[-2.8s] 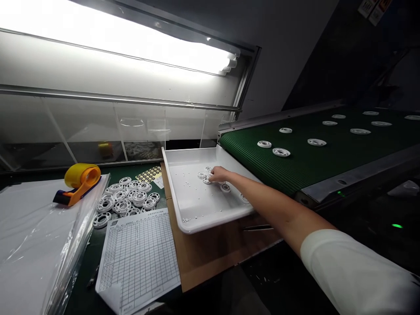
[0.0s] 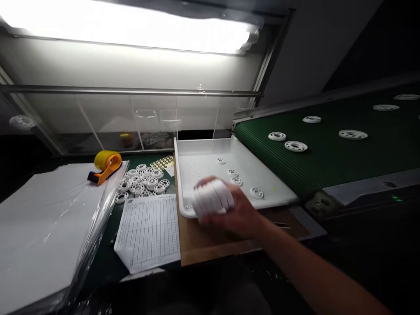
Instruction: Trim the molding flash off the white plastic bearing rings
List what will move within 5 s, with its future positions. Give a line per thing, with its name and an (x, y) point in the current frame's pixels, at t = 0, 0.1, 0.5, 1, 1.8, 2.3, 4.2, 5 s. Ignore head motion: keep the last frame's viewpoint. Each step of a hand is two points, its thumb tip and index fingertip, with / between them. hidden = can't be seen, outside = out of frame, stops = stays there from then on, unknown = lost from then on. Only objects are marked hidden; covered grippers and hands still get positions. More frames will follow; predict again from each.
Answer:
stack of white plastic bearing rings: (213, 199) (219, 237) (269, 309) (263, 298) (255, 297) (253, 295) outside outside
right hand: (196, 208)/(199, 188) (206, 268)/(199, 223) outside/(242, 271) outside/(231, 265) outside/(229, 270) outside/(222, 265) outside/(230, 270) outside/(241, 269)

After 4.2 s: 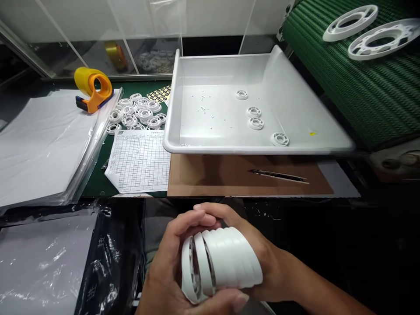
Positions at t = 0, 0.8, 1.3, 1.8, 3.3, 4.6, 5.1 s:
stack of white plastic bearing rings: (221, 262) (224, 264) (217, 256) (217, 258) (208, 261) (182, 234) (189, 226)
left hand: (252, 293)/(202, 213) (252, 290)/(199, 204) (236, 268)/(216, 223) (235, 279)/(220, 236) (260, 306)/(213, 239) (204, 238)/(187, 213) (189, 239)/(180, 196)
right hand: (215, 300)/(201, 212) outside/(215, 214) (220, 278)/(207, 211) (215, 290)/(206, 218) (205, 287)/(197, 209) (211, 249)/(194, 227) (200, 223)/(199, 238)

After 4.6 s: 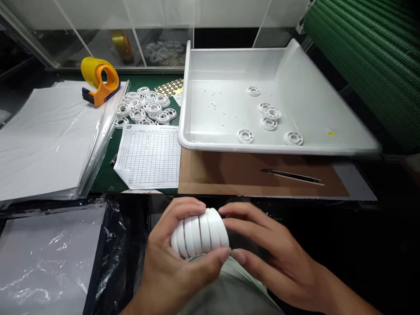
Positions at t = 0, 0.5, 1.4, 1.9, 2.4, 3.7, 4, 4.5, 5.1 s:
stack of white plastic bearing rings: (200, 234) (204, 225) (202, 242) (202, 252) (215, 263) (195, 252) (199, 263) (198, 273) (198, 278)
white plastic bearing ring: hidden hidden (202, 242) (204, 249) (220, 261) (196, 249) (206, 260) (212, 270) (213, 276)
slim metal trimming knife: (293, 177) (293, 177) (293, 177) (293, 177) (293, 177) (283, 177) (271, 220) (250, 262) (243, 265)
left hand: (223, 238)/(206, 212) (204, 238)/(194, 193) (226, 279)/(216, 227) (220, 299)/(212, 215) outside/(225, 224) (181, 286)/(200, 215) (212, 305)/(205, 221) outside/(200, 232) outside/(210, 235)
right hand: (232, 250)/(214, 227) (217, 222)/(213, 238) (213, 224)/(202, 262) (227, 261)/(217, 259) (260, 295)/(231, 253) (272, 179)/(254, 169) (244, 217)/(236, 221) (247, 267)/(211, 250) (236, 261)/(200, 235)

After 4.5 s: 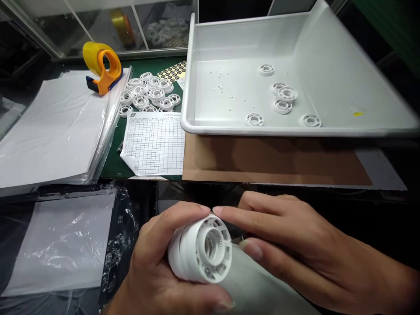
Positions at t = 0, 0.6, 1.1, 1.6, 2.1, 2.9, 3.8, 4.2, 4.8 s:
stack of white plastic bearing rings: (199, 250) (199, 254) (196, 246) (196, 246) (204, 263) (202, 265) (198, 242) (197, 252) (199, 250)
white plastic bearing ring: (213, 249) (214, 253) (210, 245) (209, 246) (219, 268) (219, 272) (212, 242) (211, 253) (213, 252)
slim metal trimming knife: (253, 240) (243, 244) (237, 238) (241, 236) hidden (236, 271) (258, 248) hidden (229, 256)
left hand: (222, 307)/(202, 213) (228, 313)/(212, 215) outside/(214, 212) (213, 296)/(210, 215) outside/(236, 256) outside/(230, 247) (239, 298)/(205, 220) (238, 283)/(205, 235) (227, 270)/(209, 238)
right hand: (249, 245)/(213, 230) (238, 241)/(203, 216) (235, 239)/(209, 216) (244, 240)/(212, 225) (228, 267)/(182, 224) (222, 256)/(193, 241) (231, 241)/(206, 219) (215, 256)/(187, 219) (220, 256)/(195, 216)

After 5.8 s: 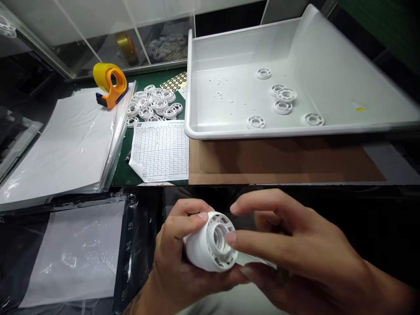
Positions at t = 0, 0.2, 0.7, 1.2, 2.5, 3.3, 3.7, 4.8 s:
stack of white plastic bearing rings: (210, 242) (211, 242) (212, 241) (212, 242) (203, 244) (215, 269) (215, 274) (213, 272)
white plastic bearing ring: (222, 241) (224, 240) (226, 240) (226, 240) (256, 159) (259, 164) stops
slim metal trimming knife: (276, 272) (272, 266) (277, 275) (282, 251) (273, 165) (258, 247) (257, 253) (246, 252)
left hand: (257, 281)/(214, 223) (256, 276)/(217, 227) (247, 263)/(220, 226) (252, 274)/(222, 225) (214, 267)/(208, 212) outside/(219, 207) (217, 306)/(224, 212) (187, 311)/(220, 218)
right hand: (254, 246)/(230, 242) (242, 269)/(222, 251) (244, 274)/(221, 248) (241, 249)/(253, 256) (258, 167)/(257, 156) (245, 251)/(211, 244) (242, 263)/(210, 259) (243, 253)/(204, 243)

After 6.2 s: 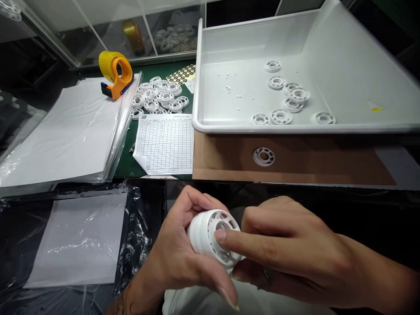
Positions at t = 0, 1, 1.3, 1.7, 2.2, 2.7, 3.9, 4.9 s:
stack of white plastic bearing rings: (214, 238) (216, 245) (216, 246) (214, 244) (222, 278) (221, 270) (226, 230) (209, 248)
slim metal trimming knife: (264, 273) (257, 243) (255, 244) (264, 245) (256, 268) (256, 262) (264, 254) (253, 247)
left hand: (215, 290)/(208, 215) (234, 307)/(219, 221) outside/(220, 225) (214, 313)/(211, 218) (255, 255)/(232, 248) (248, 252)/(228, 242) (195, 213)/(231, 203) (227, 311)/(215, 213)
right hand: (241, 268)/(216, 239) (237, 247)/(203, 212) (239, 246)/(204, 211) (251, 249)/(212, 217) (241, 279)/(198, 267) (241, 276)/(204, 250) (251, 267)/(227, 229) (245, 241)/(232, 246)

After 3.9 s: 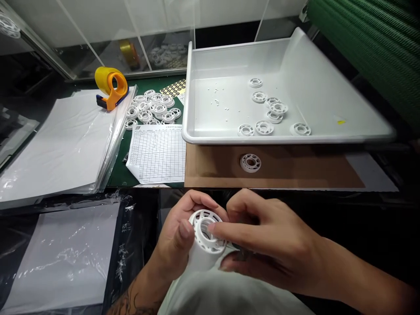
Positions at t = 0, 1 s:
stack of white plastic bearing rings: (208, 234) (193, 252)
slim metal trimming knife: (241, 255) (233, 249)
left hand: (179, 220)/(215, 209) (206, 309)/(200, 219)
right hand: (228, 267)/(212, 234) (225, 243)/(216, 250)

